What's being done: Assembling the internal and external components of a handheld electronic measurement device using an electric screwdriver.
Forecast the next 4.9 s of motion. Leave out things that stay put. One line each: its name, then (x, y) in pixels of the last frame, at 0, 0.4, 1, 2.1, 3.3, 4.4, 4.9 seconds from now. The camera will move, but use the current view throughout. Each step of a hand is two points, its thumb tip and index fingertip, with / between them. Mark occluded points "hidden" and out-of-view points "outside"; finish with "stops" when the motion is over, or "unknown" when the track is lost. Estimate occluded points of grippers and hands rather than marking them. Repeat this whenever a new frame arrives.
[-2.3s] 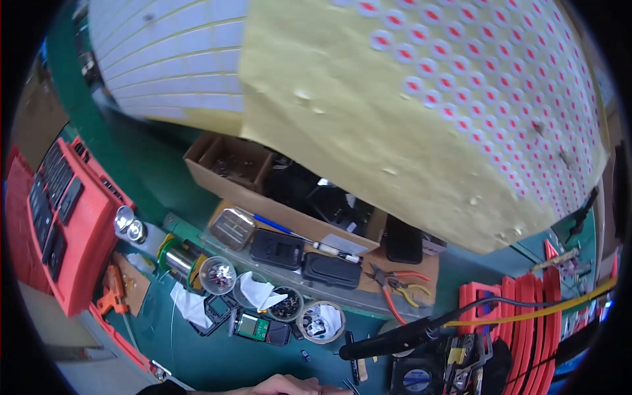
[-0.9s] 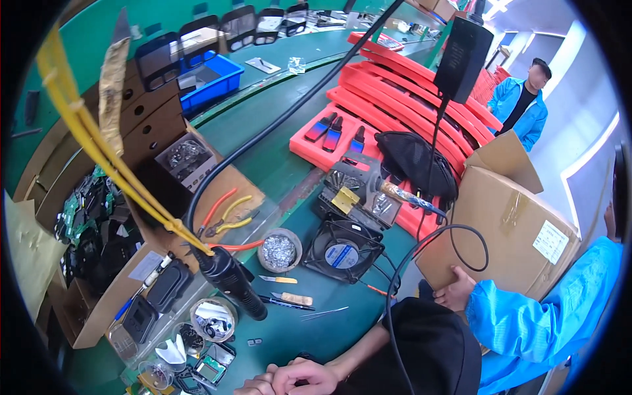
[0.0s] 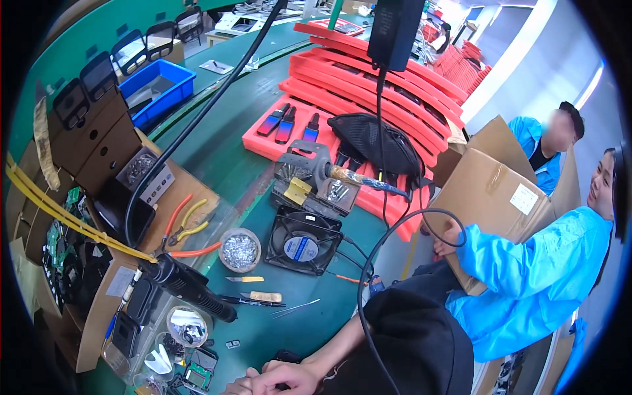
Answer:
right hand: outside outside outside outside outside outside (331, 377)/(330, 378)

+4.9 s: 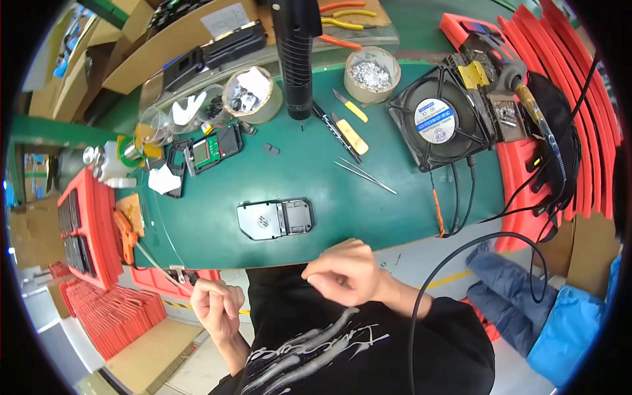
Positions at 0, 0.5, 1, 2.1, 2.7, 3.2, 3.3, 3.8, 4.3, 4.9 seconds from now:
black handheld measurement device: (275, 218) (275, 218) (275, 218) (275, 218) (275, 218) (282, 216) (286, 227) (293, 214) (334, 197) (295, 221)
left hand: (212, 291)/(223, 297) (230, 289)/(230, 289) (249, 251)/(253, 248) (271, 223)/(273, 221) (236, 339)/(237, 319) (236, 247)/(221, 215) (261, 249)/(242, 207) (282, 235)/(261, 191) (316, 261)/(279, 218) (303, 241)/(285, 202)
right hand: (310, 279)/(308, 278) (315, 291)/(318, 288) (347, 213)/(347, 212) (350, 242)/(355, 237) (311, 317)/(302, 300) (282, 246)/(275, 205) (308, 230)/(271, 213) (314, 212)/(291, 191) (338, 232)/(335, 185) (316, 81)/(359, 33)

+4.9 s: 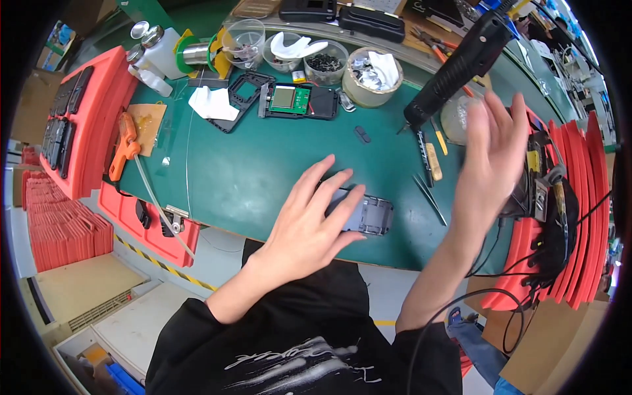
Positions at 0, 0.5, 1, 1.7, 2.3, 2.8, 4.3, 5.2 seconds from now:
black electric screwdriver: (460, 67) (509, 147) (515, 199) (499, 229) (489, 220) (491, 221) (493, 250) (481, 253)
left hand: (352, 235)/(361, 189) (349, 234)/(364, 187) (348, 236)/(361, 191) (348, 233)/(361, 190) (347, 233)/(361, 189) (346, 235)/(361, 191) (278, 183)/(279, 162) (338, 233)/(350, 187)
right hand: (471, 107)/(501, 93) (529, 126)/(506, 96) (568, 232)/(522, 146) (480, 233)/(511, 184) (461, 212)/(487, 166) (438, 197)/(486, 175) (482, 254)/(503, 195) (448, 231)/(478, 208)

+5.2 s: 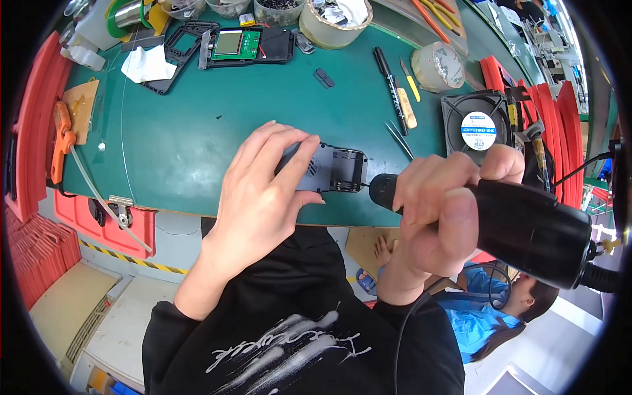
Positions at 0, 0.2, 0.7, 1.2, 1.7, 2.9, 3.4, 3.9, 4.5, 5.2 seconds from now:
black handheld measurement device: (322, 168) (323, 168) (322, 168) (322, 168) (320, 168) (302, 173) (283, 180) (313, 171) (321, 170) (310, 169)
black electric screwdriver: (489, 217) (490, 218) (498, 214) (506, 175) (465, 132) (483, 157) (473, 235) (441, 230) (440, 237) (468, 225)
left hand: (305, 197)/(315, 141) (306, 197)/(316, 142) (305, 181)/(304, 169) (231, 147)/(229, 119) (310, 194)/(307, 144) (308, 186)/(304, 144) (219, 145)/(211, 133) (310, 198)/(322, 144) (309, 195)/(323, 144) (246, 161)/(237, 155)
right hand: (456, 192)/(482, 163) (470, 195)/(493, 156) (533, 214)/(539, 111) (524, 155)/(517, 70) (452, 109)/(458, 54) (466, 118)/(467, 81) (480, 255)/(503, 161) (408, 241)/(455, 164) (385, 215)/(442, 167) (477, 228)/(507, 129)

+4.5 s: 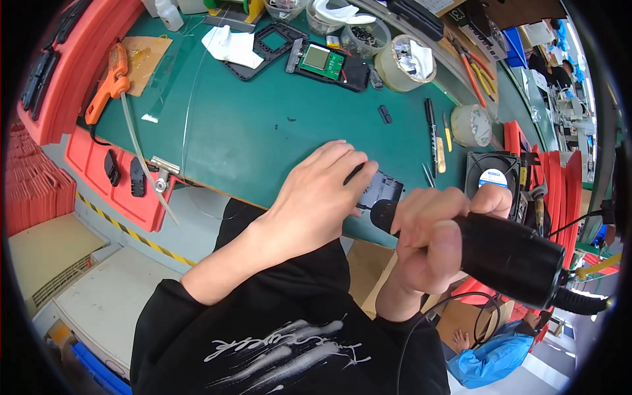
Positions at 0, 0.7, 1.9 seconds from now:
black electric screwdriver: (472, 244) (492, 235) (468, 169)
left hand: (349, 209)/(375, 168) (308, 166)/(306, 158) (352, 212)/(352, 178)
right hand: (443, 223)/(477, 201) (501, 231)/(520, 183) (421, 134)/(456, 112)

